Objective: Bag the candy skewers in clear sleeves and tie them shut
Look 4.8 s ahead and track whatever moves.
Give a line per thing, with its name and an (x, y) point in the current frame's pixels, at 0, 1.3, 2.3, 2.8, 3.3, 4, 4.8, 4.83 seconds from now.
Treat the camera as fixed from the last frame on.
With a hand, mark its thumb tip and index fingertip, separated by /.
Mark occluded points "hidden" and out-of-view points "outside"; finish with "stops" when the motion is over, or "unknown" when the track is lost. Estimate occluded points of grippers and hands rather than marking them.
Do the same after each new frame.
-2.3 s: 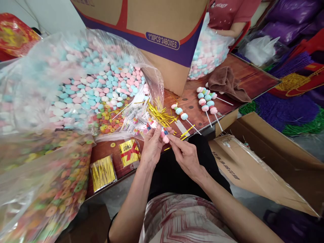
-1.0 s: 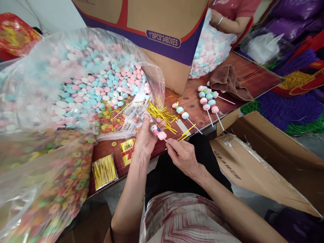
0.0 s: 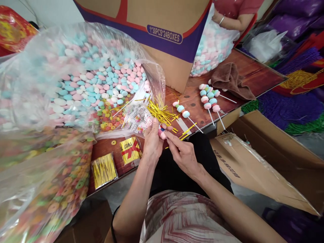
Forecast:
pastel candy skewer with pink ends: (160, 132) (164, 123) (164, 124) (162, 127) (160, 126) (159, 124) (162, 122) (162, 122)
clear printed candy sleeve: (153, 126) (160, 117) (159, 117) (156, 124) (156, 122) (155, 120) (159, 119) (159, 119)
left hand: (158, 116)/(162, 125) (165, 124)/(165, 128) (166, 126)/(165, 130) (167, 134)/(166, 140) (156, 122)/(161, 125) (165, 121)/(167, 128) (162, 133)/(165, 130) (162, 133)/(164, 130)
right hand: (169, 142)/(163, 132) (175, 137)/(170, 126) (174, 137)/(171, 126) (172, 138)/(169, 126) (170, 138)/(167, 128) (168, 139)/(164, 138) (171, 138)/(167, 136) (170, 138)/(167, 136)

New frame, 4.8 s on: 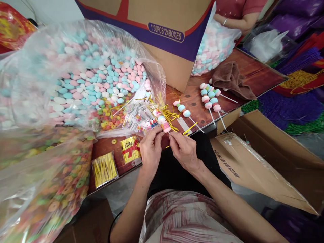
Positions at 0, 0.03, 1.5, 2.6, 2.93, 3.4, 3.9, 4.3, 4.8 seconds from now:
pastel candy skewer with pink ends: (163, 122) (162, 121) (157, 123) (160, 122) (156, 125) (165, 123) (162, 120) (160, 118) (157, 117)
clear printed candy sleeve: (160, 118) (160, 118) (154, 120) (157, 120) (153, 123) (164, 119) (160, 117) (159, 116) (157, 116)
left hand: (163, 133)/(165, 129) (163, 133)/(165, 129) (160, 134)/(160, 137) (161, 132)/(161, 135) (165, 136)/(164, 138) (163, 134)/(163, 137) (168, 135)/(161, 134) (160, 132)/(160, 131) (164, 137)/(162, 138)
right hand: (171, 137)/(168, 135) (171, 137)/(168, 135) (168, 134)/(166, 137) (171, 138)/(166, 131) (172, 137)/(163, 129) (170, 140)/(172, 148) (171, 138)/(170, 144) (166, 143)/(167, 149) (169, 141)/(170, 150)

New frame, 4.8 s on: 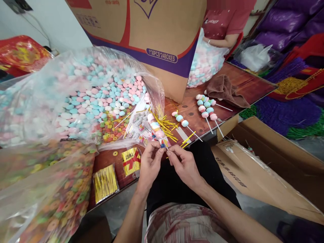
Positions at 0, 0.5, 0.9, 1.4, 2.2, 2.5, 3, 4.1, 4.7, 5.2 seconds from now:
pastel candy skewer with pink ends: (156, 129) (156, 142) (152, 142) (146, 136) (151, 128) (154, 128) (160, 127) (169, 129) (167, 127) (170, 124)
clear printed candy sleeve: (156, 128) (155, 142) (150, 140) (146, 134) (151, 127) (154, 127) (160, 126) (170, 128) (168, 126) (170, 122)
gold twist tie: hidden hidden hidden hidden hidden (150, 144) (157, 141) (165, 146) (168, 145) (171, 140)
left hand: (163, 148)/(162, 149) (162, 140)/(168, 143) (159, 144)/(165, 142) (151, 148)/(152, 150) (154, 139)/(150, 143) (154, 139)/(150, 140) (157, 142)/(157, 144) (165, 142)/(163, 143) (167, 141)/(165, 144) (170, 138)/(170, 139)
right hand: (168, 151)/(170, 161) (165, 156)/(165, 162) (160, 150)/(161, 157) (161, 157)/(163, 167) (180, 131)/(178, 134) (160, 142)/(158, 145) (160, 140)/(163, 141) (167, 144)/(168, 147) (171, 143)/(168, 145) (174, 142)/(170, 143)

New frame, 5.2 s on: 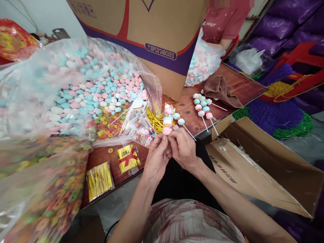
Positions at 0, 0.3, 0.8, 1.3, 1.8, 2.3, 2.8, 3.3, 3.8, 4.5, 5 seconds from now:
pastel candy skewer with pink ends: (168, 121) (173, 147) (190, 131) hidden hidden hidden hidden hidden hidden hidden hidden
clear printed candy sleeve: (168, 119) (173, 148) (190, 130) hidden hidden hidden hidden hidden hidden hidden hidden
pastel candy skewer with blue tip: (198, 107) (198, 107) (198, 107) (198, 107) (198, 107) (198, 107) (199, 107) (177, 125) (171, 132) (164, 134) (162, 130)
clear printed candy sleeve: hidden hidden (146, 134) (144, 126) (144, 127) (151, 125) (157, 123) (147, 121) (150, 125) (155, 126) (157, 125)
gold twist tie: (169, 137) (173, 134) (190, 147) hidden hidden hidden hidden hidden hidden hidden hidden
left hand: (167, 135)/(167, 136) (155, 130)/(168, 135) (188, 143)/(188, 147) (146, 134)/(146, 136) (151, 138)/(153, 138) (155, 125)/(153, 126) (152, 120)/(152, 125) (139, 118)/(140, 121) (140, 118)/(141, 118) (152, 122)/(154, 124) (162, 125)/(165, 128)
right hand: (172, 139)/(168, 140) (176, 134)/(173, 139) (194, 150)/(193, 155) (194, 136)/(190, 137) (158, 129)/(161, 134) (174, 126)/(176, 140) (203, 118)/(203, 118) (196, 134)/(192, 136) (195, 139)/(191, 139) (180, 143)/(174, 142) (173, 143)/(167, 142)

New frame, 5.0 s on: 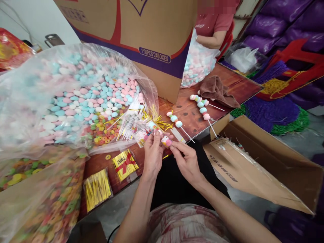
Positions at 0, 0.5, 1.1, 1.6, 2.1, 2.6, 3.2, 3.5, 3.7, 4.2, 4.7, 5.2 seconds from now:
pastel candy skewer with blue tip: (159, 134) (150, 130) (135, 140) (130, 137) (136, 137) (127, 139) (131, 131) (134, 127) (138, 128) (137, 125) (138, 119) (135, 119)
clear printed candy sleeve: (153, 130) (147, 127) (136, 139) (130, 135) (135, 135) (126, 137) (132, 129) (135, 125) (138, 125) (137, 123) (139, 117) (136, 117)
left hand: (159, 130)/(162, 132) (163, 135)/(164, 135) (151, 150)/(157, 142) (144, 142)/(146, 139) (154, 145)/(154, 142) (139, 149)/(139, 150) (138, 142)/(134, 144) (140, 138)/(136, 139) (141, 139)/(137, 140) (143, 134)/(137, 137) (145, 129)/(140, 133) (143, 130)/(138, 134)
right hand: (171, 147)/(165, 147) (172, 153)/(176, 164) (158, 149)/(161, 162) (150, 149)/(152, 155) (152, 145)/(153, 151) (143, 154)/(146, 168) (164, 132)/(162, 134) (166, 133)/(165, 135) (162, 135)/(161, 138) (173, 124)/(170, 127) (160, 125)/(160, 127) (160, 122)/(159, 125)

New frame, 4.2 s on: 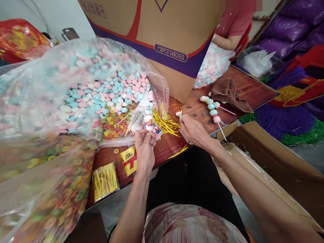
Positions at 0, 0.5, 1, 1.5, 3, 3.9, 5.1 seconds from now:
pastel candy skewer with blue tip: (149, 122) (151, 115) (149, 116) (149, 117) (149, 117) (152, 115) (175, 124)
clear printed candy sleeve: (149, 119) (151, 113) (149, 114) (149, 115) (149, 115) (152, 114) (176, 123)
gold twist tie: hidden hidden hidden hidden (161, 127) (158, 131) (171, 138)
right hand: (183, 123)/(180, 126) (170, 123)/(169, 125) (170, 120)/(168, 124) (174, 123)/(170, 125) (165, 127)/(164, 130) (163, 129)/(160, 132) (173, 137)/(176, 141)

